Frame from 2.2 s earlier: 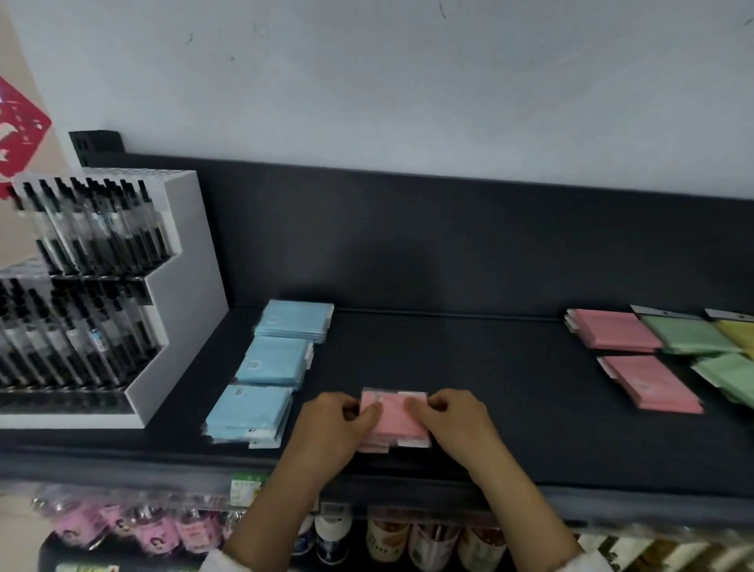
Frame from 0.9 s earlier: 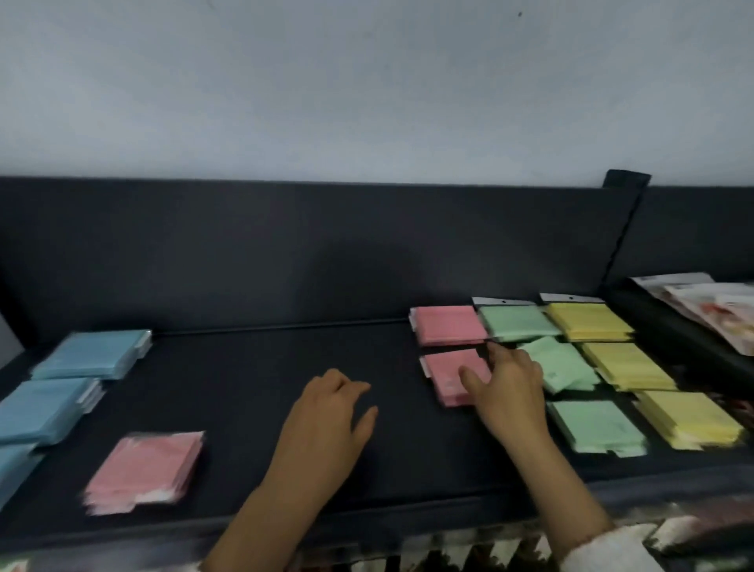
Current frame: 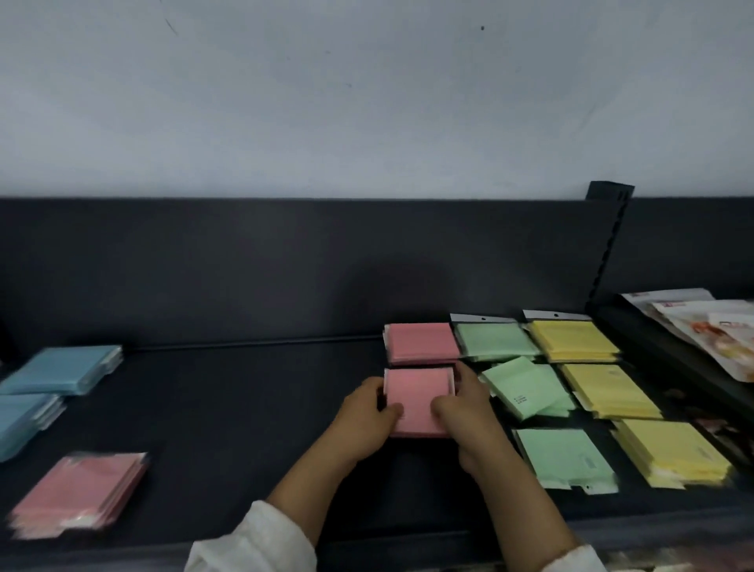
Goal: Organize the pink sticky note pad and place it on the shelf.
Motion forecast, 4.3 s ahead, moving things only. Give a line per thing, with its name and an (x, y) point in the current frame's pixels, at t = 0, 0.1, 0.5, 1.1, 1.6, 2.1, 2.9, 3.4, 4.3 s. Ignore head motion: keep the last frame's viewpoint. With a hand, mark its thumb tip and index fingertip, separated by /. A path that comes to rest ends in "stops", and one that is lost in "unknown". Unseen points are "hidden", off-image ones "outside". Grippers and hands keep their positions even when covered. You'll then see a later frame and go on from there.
pink sticky note pad stack: (418, 400) (412, 402) (378, 401) (190, 368) (154, 414) (155, 419) (152, 413) stops
wide pink sticky note pad stack: (422, 342) (422, 342) (422, 342) (422, 342) (422, 342) (422, 342) (422, 342) (422, 341) (389, 354)
left hand: (398, 405)/(395, 383) (387, 409)/(382, 369) (349, 410)/(358, 381) (162, 370)/(170, 377) (131, 414)/(134, 412) (129, 414)/(130, 423) (374, 340)/(355, 350) (410, 334)/(387, 327) (362, 368)/(378, 331)
right hand: (439, 411)/(437, 361) (435, 418)/(437, 356) (399, 426)/(386, 384) (206, 379)/(215, 353) (163, 415)/(178, 412) (156, 416)/(180, 409) (410, 354)/(422, 357) (423, 356)/(460, 354) (388, 362)/(413, 348)

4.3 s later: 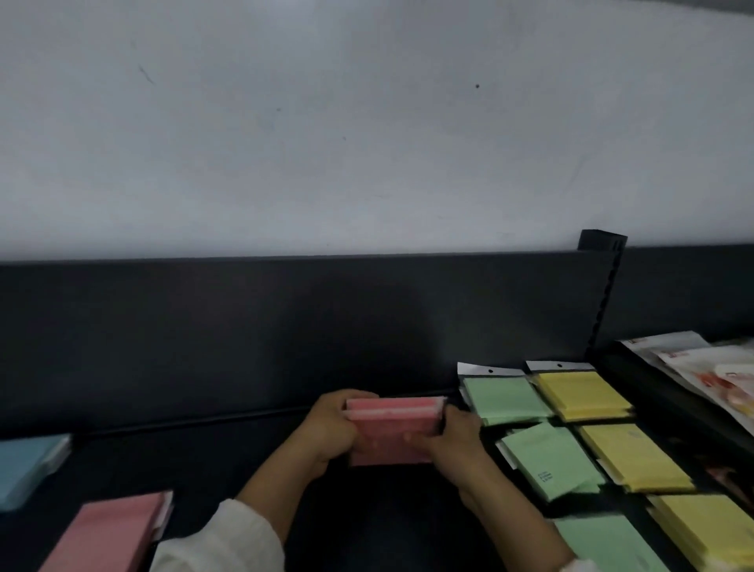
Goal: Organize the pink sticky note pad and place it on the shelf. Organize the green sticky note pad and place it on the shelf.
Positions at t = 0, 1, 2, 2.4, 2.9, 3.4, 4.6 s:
wide pink sticky note pad stack: (395, 429) (307, 365) (157, 450) stops
green sticky note pad stack: (610, 544) (610, 544) (610, 544) (610, 544) (610, 544) (610, 544) (559, 556)
left hand: (366, 450)/(381, 403) (256, 370)/(249, 347) (124, 455)/(102, 470) (117, 448)/(97, 459) (162, 439)/(139, 421) (561, 539)/(505, 538) outside/(547, 527)
right hand: (395, 440)/(419, 418) (321, 392)/(319, 356) (164, 445)/(192, 452) (169, 436)/(178, 457) (297, 435)/(325, 406) (632, 522)/(615, 473) (605, 568)/(576, 523)

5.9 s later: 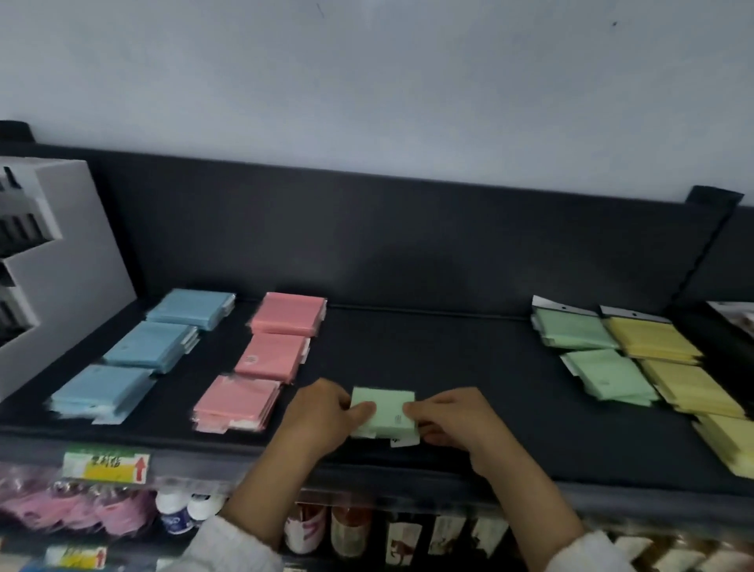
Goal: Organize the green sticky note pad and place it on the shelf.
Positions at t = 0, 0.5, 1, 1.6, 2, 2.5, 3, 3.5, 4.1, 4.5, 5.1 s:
green sticky note pad stack: (383, 413) (380, 414) (366, 416) stops
green sticky note pad stack: (609, 375) (609, 375) (609, 375) (616, 377) (602, 380) (597, 389) (562, 381) (563, 383) (548, 384) (551, 385) (404, 333)
left hand: (373, 399)/(354, 421) (370, 396)/(351, 412) (525, 383)/(493, 353) (649, 413)/(611, 342) (629, 417)/(592, 354) (592, 414)/(597, 350) (573, 384)/(542, 309) (569, 381)/(574, 356) (559, 380)/(543, 354) (555, 381)/(543, 363) (394, 320)/(386, 324)
right hand: (402, 407)/(408, 415) (404, 402)/(406, 412) (590, 388)/(585, 374) (751, 369)/(739, 348) (714, 354)/(699, 330) (632, 362)/(621, 323) (590, 396)/(605, 338) (588, 398)/(611, 351) (600, 396)/(591, 358) (590, 390)/(585, 372) (433, 341)/(431, 337)

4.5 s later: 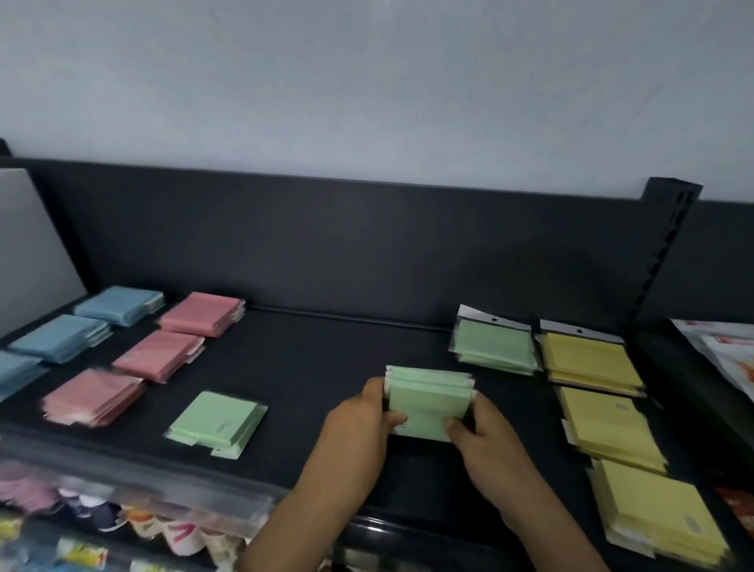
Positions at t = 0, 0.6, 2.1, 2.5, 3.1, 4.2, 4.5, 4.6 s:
green sticky note pad stack: (429, 403) (257, 334) (256, 367) stops
green sticky note stack with white hang tabs: (495, 344) (495, 344) (495, 344) (495, 344) (495, 348) (437, 376) (423, 388) (424, 389)
left hand: (400, 399)/(396, 377) (233, 322)/(234, 327) (337, 331)/(321, 324) (461, 319)/(436, 326) (499, 346)/(463, 317) (424, 378)/(420, 294) (415, 398)/(391, 326) (413, 404)/(398, 355)
right hand: (443, 412)/(437, 391) (276, 346)/(270, 342) (407, 362)/(433, 357) (530, 366)/(556, 365) (563, 364)/(574, 342) (441, 400)/(450, 357) (447, 414)/(456, 361) (447, 413)/(457, 357)

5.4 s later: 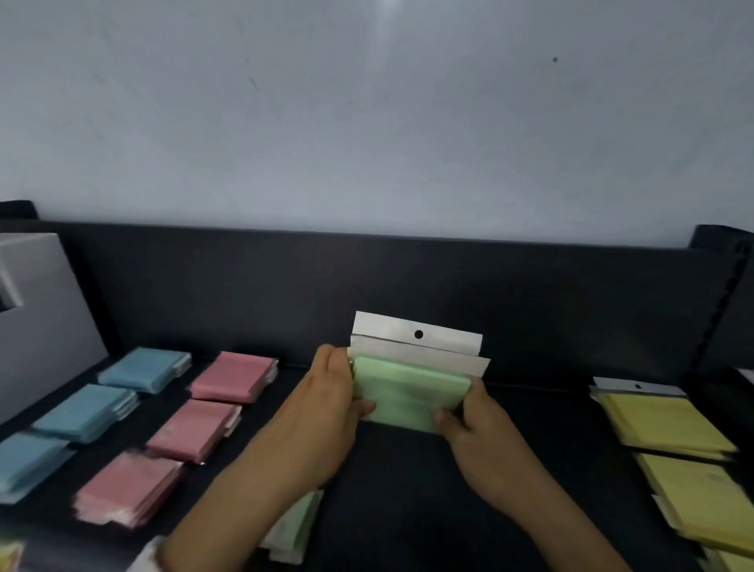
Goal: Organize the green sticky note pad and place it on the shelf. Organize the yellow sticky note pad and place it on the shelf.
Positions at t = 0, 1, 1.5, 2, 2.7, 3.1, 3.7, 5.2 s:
green sticky note stack with white hang tabs: (412, 384) (338, 383) stops
yellow sticky note pad stack: (728, 561) (728, 561) (728, 561) (728, 561) outside outside (596, 550) (470, 563)
left hand: (376, 386)/(364, 371) (319, 377)/(304, 382) (309, 363)/(301, 365) (397, 383)/(376, 357) outside outside/(691, 509) (563, 544)/(577, 504) (715, 525)/(653, 488)
right hand: (432, 403)/(429, 364) (358, 392)/(361, 397) (352, 380)/(357, 398) (510, 426)/(532, 383) outside outside outside/(626, 535) (714, 503)/outside

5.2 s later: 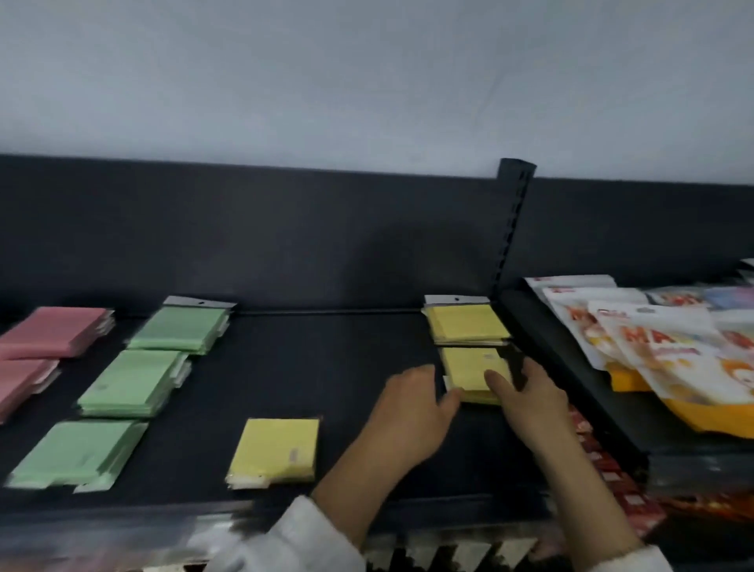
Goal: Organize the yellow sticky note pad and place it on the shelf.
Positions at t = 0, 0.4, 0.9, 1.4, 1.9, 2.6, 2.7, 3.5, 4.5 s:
yellow sticky note pad stack: (475, 373) (475, 373) (475, 392) (469, 412) (348, 341) (291, 384) (292, 385) (324, 384) (324, 384)
yellow sticky note stack with white hang tabs: (465, 322) (465, 322) (465, 322) (465, 322) (465, 322) (465, 322) (465, 322) (465, 322) (455, 340)
left hand: (463, 383)/(438, 368) (465, 367)/(449, 363) (457, 395)/(433, 335) (437, 401)/(437, 377) (322, 330)/(327, 309) (281, 374)/(279, 388) (281, 373)/(276, 391) (384, 321)/(355, 306) (439, 355)/(427, 327)
right hand: (485, 373)/(518, 361) (491, 377)/(499, 367) (493, 396)/(498, 348) (487, 418)/(475, 388) (369, 343)/(364, 313) (320, 381)/(315, 381) (320, 380)/(316, 379) (472, 341)/(491, 333) (455, 348)/(493, 315)

